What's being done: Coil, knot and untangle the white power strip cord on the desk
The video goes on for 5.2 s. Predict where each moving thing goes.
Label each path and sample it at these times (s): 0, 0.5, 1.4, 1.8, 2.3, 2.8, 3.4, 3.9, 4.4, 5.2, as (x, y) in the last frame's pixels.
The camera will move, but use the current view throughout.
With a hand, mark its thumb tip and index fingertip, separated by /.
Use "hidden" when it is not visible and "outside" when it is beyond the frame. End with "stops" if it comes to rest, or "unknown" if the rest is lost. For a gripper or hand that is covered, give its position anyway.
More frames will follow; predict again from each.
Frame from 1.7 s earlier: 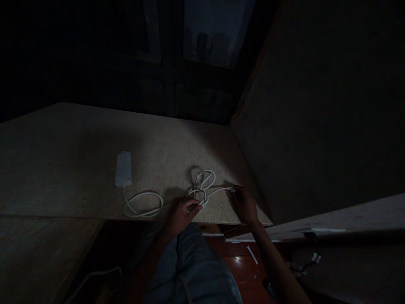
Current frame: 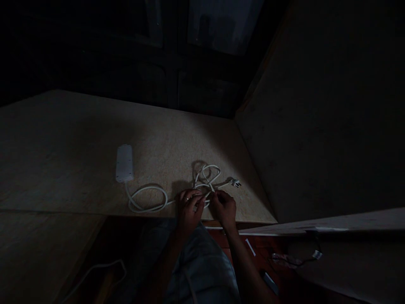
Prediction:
white power strip with cord: (195, 187) (196, 186) (199, 188) (200, 188) (193, 196) (192, 196) (190, 195) (191, 194) (191, 199) (191, 178)
left hand: (203, 199)/(204, 199) (210, 196)/(207, 201) (208, 193)/(204, 194) (198, 199)/(198, 202) (183, 205)/(182, 204) (194, 205)/(192, 214) (180, 195)/(179, 201) (199, 214)/(197, 211) (243, 214)/(248, 216) (188, 181)/(188, 188)
right hand: (214, 193)/(211, 196) (215, 193)/(212, 195) (215, 193)/(211, 194) (216, 192)/(213, 192) (213, 193)/(212, 196) (215, 192)/(211, 191) (215, 194)/(212, 190) (215, 196)/(213, 190) (232, 221)/(231, 215) (239, 177)/(237, 174)

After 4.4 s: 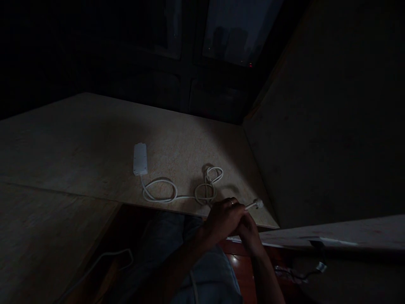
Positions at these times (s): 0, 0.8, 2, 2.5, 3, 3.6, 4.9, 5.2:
white power strip with cord: (197, 195) (198, 176) (188, 170) (185, 173) (185, 173) (183, 181) (180, 177) (181, 176)
left hand: (245, 212)/(250, 215) (196, 178)/(194, 185) (186, 170)/(188, 177) (184, 169)/(185, 178) (184, 168)/(185, 177) (183, 171)/(185, 179) (178, 170)/(179, 178) (178, 171)/(178, 179)
right hand: (234, 219)/(233, 215) (243, 178)/(241, 176) (201, 158)/(199, 157) (190, 177)/(190, 178) (224, 200)/(220, 198) (187, 174)/(189, 176) (208, 189)/(202, 193) (259, 157)/(257, 159)

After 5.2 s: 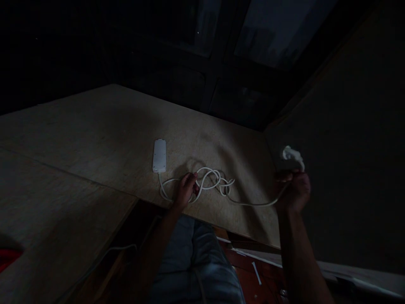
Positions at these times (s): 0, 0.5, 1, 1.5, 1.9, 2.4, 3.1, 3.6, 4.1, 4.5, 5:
white power strip with cord: (202, 181) (205, 184) (212, 211) (213, 207) (211, 185) (224, 197) (220, 196) (219, 199) (215, 193) (215, 193) (212, 202)
left hand: (198, 174)/(196, 181) (197, 175)/(198, 186) (218, 232)/(215, 210) (211, 228)/(215, 207) (201, 195)/(199, 189) (226, 191)/(226, 182) (225, 185)/(221, 187) (223, 187)/(221, 189) (218, 183)/(216, 186) (218, 183)/(216, 183) (214, 186)/(217, 185)
right hand: (298, 175)/(293, 176) (269, 176)/(267, 179) (252, 184)/(259, 173) (246, 205)/(239, 194) (251, 189)/(248, 185) (244, 190)/(242, 186) (245, 196)/(245, 193) (223, 187)/(220, 189) (274, 182)/(265, 179) (267, 199)/(264, 191) (218, 191)/(224, 194)

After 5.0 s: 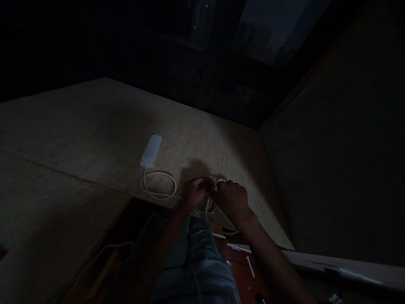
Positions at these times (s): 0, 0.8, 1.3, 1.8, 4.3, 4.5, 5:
white power strip with cord: (208, 199) (207, 191) (208, 189) (211, 192) (206, 200) (205, 200) (185, 196)
left hand: (209, 183)/(212, 182) (209, 178)/(208, 178) (209, 178)/(207, 178) (209, 182)/(209, 179) (206, 180)/(207, 185) (192, 177)/(193, 175) (156, 196)/(159, 179)
right hand: (213, 188)/(219, 191) (260, 202)/(256, 202) (273, 177)/(270, 179) unknown

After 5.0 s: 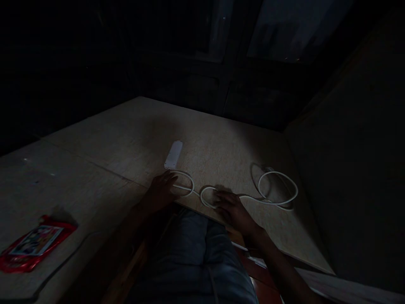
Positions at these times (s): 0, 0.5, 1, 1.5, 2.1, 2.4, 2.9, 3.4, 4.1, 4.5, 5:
white power strip with cord: (202, 197) (215, 188) (214, 186) (201, 173) (192, 179) (192, 182) (193, 179) (193, 173) (198, 183) (214, 179) (218, 172)
left hand: (177, 195)/(180, 180) (175, 186)/(180, 180) (187, 186)/(186, 179) (188, 190)/(181, 177) (182, 188)/(177, 176) (187, 185)/(184, 181) (189, 183)/(191, 185) (187, 177)/(188, 182) (179, 173)/(181, 179) (181, 173)/(184, 178) (185, 177)/(186, 173)
right hand: (218, 210)/(212, 204) (248, 202)/(246, 197) (246, 197)/(241, 187) (196, 192)/(189, 183) (195, 179)/(189, 179) (194, 182)/(189, 182) (194, 186)/(194, 185) (197, 180)/(197, 181) (224, 187)/(221, 190) (243, 172)/(245, 173) (237, 165)/(237, 168)

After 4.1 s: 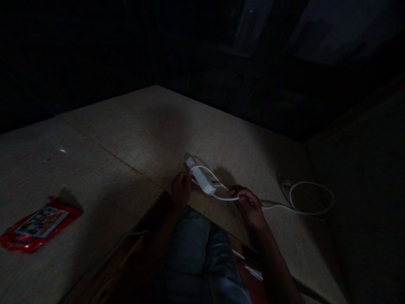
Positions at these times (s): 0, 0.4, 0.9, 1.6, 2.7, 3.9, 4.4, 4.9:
white power strip with cord: (210, 187) (228, 185) (232, 177) (222, 167) (224, 171) (251, 195) (252, 199) (264, 209)
left hand: (191, 173)/(192, 178) (192, 173)/(194, 178) (195, 177)/(197, 172) (192, 180)/(194, 178) (191, 182)/(193, 177) (250, 216)/(263, 215) (261, 219)/(261, 222) (267, 207)/(264, 207)
right hand: (240, 197)/(235, 198) (262, 183)/(264, 184) (253, 173)/(254, 176) (249, 162)/(251, 168) unknown

